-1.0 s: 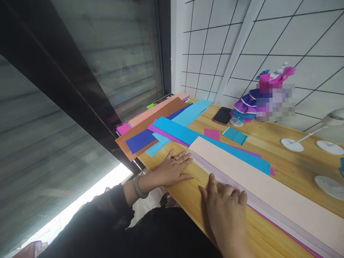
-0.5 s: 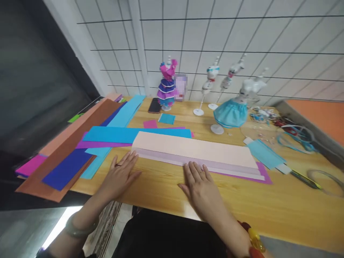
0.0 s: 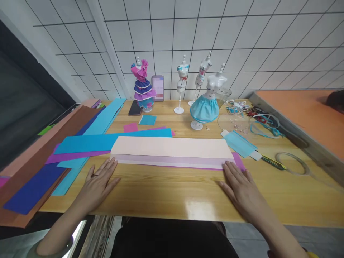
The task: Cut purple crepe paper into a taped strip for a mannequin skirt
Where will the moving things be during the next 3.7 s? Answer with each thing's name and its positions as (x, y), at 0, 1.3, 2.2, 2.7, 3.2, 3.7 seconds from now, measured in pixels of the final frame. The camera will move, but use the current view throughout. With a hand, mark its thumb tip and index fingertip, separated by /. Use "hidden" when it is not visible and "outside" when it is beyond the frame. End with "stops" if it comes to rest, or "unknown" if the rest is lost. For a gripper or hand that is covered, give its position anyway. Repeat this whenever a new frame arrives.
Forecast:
pale pink crepe paper sheet: (172, 151) (173, 152) (175, 146) (153, 133) (136, 124) (140, 144)
left hand: (118, 179)/(118, 161) (129, 155)/(128, 153) (168, 142)/(165, 142) (102, 140)/(109, 148) (103, 121)/(113, 114) (121, 131)/(122, 130)
right hand: (219, 184)/(222, 165) (238, 177)/(237, 164) (239, 177)/(238, 167) (237, 179)/(234, 168) (198, 183)/(191, 164) (159, 161)/(162, 149)

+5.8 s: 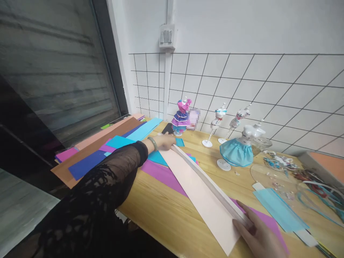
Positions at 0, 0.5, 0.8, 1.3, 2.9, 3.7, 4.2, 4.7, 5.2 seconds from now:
pale pink crepe paper sheet: (191, 179) (181, 180) (175, 191) (177, 193) (180, 193) (183, 196) stops
yellow-handled thread snips: (328, 253) (328, 253) (328, 253) (328, 253) hidden (255, 206) (250, 204) stops
left hand: (170, 148)/(171, 147) (151, 145)/(155, 143) (150, 164)/(157, 160) (213, 180)/(200, 181) (232, 193)/(228, 195) stops
right hand: (236, 220)/(236, 203) (243, 210)/(241, 194) (235, 211)/(231, 191) (239, 195)/(233, 191) unknown

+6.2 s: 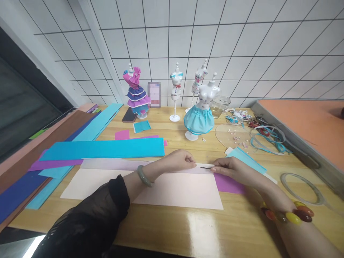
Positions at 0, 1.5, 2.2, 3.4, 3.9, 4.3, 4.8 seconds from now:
yellow-handled thread snips: (211, 168) (204, 170) (197, 168) (194, 166) (197, 166) (208, 165) (197, 167)
left hand: (196, 166)/(193, 168) (184, 165)/(183, 167) (183, 165)/(182, 166) (182, 166)/(180, 168) (176, 165)/(176, 165) stops
right hand: (211, 170)/(218, 176) (205, 172)/(204, 174) (197, 172)/(197, 172) (194, 168)/(197, 174) (201, 169)/(198, 169) (213, 168)/(214, 168) (198, 170)/(198, 169)

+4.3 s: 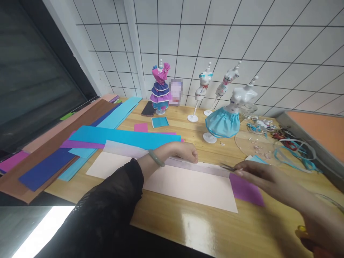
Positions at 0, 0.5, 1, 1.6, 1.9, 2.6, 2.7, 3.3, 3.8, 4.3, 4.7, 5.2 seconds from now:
yellow-handled thread snips: (230, 168) (217, 169) (217, 170) (207, 168) (206, 167) (204, 166) (204, 166) (203, 164) (207, 165) (200, 165) (201, 163) (195, 163)
left hand: (195, 164)/(195, 165) (196, 165)/(196, 165) (197, 165)/(196, 165) (192, 166)/(195, 163) (189, 166)/(194, 164) (188, 166)/(193, 162) (187, 165)/(191, 161) (177, 159)/(177, 160) (176, 159)/(177, 160) (179, 162)/(181, 163) (179, 160)/(179, 161) (179, 160)/(179, 161)
right hand: (238, 173)/(235, 173) (219, 172)/(216, 171) (218, 173)/(219, 176) (206, 169)/(207, 172) (205, 169)/(206, 172) (205, 167)/(205, 171) (205, 167)/(206, 171) (204, 167)/(205, 169) (208, 168)/(210, 171) (199, 167)/(200, 170) (203, 165)/(203, 167) (195, 165)/(197, 166)

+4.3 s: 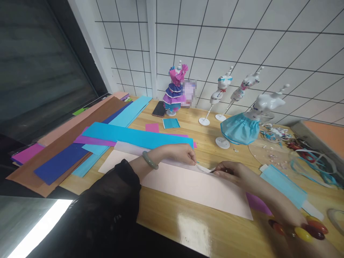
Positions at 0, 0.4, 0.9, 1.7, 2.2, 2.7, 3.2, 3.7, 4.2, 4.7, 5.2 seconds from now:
yellow-handled thread snips: (216, 170) (217, 168) (210, 168) (209, 167) (206, 166) (204, 165) (201, 166) (197, 164) stops
left hand: (195, 165)/(195, 167) (194, 164)/(193, 164) (194, 163)/(193, 164) (194, 163)/(193, 164) (195, 164)/(194, 165) (194, 164)/(194, 164) (185, 161)/(184, 161) (185, 161)/(185, 161) (181, 161)/(185, 160) (173, 160)/(174, 158) (173, 160)/(173, 158)
right hand: (215, 172)/(215, 175) (219, 171)/(218, 172) (211, 170)/(210, 171) (210, 169)/(209, 172) (206, 169)/(206, 171) (204, 168)/(203, 171) (202, 168)/(201, 172) (195, 166)/(197, 169) stops

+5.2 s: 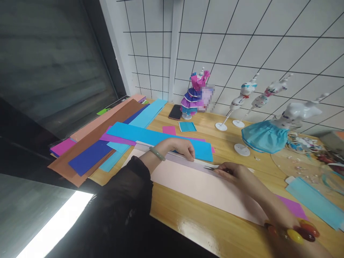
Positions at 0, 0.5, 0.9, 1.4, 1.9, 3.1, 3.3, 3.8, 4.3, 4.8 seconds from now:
pale pink crepe paper sheet: (188, 183) (187, 183) (187, 182) (186, 180) (186, 181) (187, 180) (186, 179) (191, 179) (193, 178) (222, 191)
yellow-handled thread snips: (215, 168) (214, 168) (207, 166) (207, 166) (205, 165) (199, 165) (199, 165) (280, 193) (272, 193) (335, 221)
left hand: (192, 163)/(192, 161) (192, 163)/(192, 161) (192, 162)/(192, 161) (192, 162)/(191, 160) (192, 162)/(191, 161) (191, 162)/(191, 161) (191, 162)/(191, 161) (190, 164)/(193, 160) (194, 165)/(196, 160) (223, 176)/(224, 170)
right hand: (215, 171)/(216, 174) (215, 171)/(216, 174) (207, 168)/(208, 172) (206, 167)/(207, 172) (206, 168)/(206, 172) (199, 166)/(200, 170) (200, 168)/(200, 169) (268, 194)/(271, 196) (266, 198)/(267, 198) (322, 225)/(321, 224)

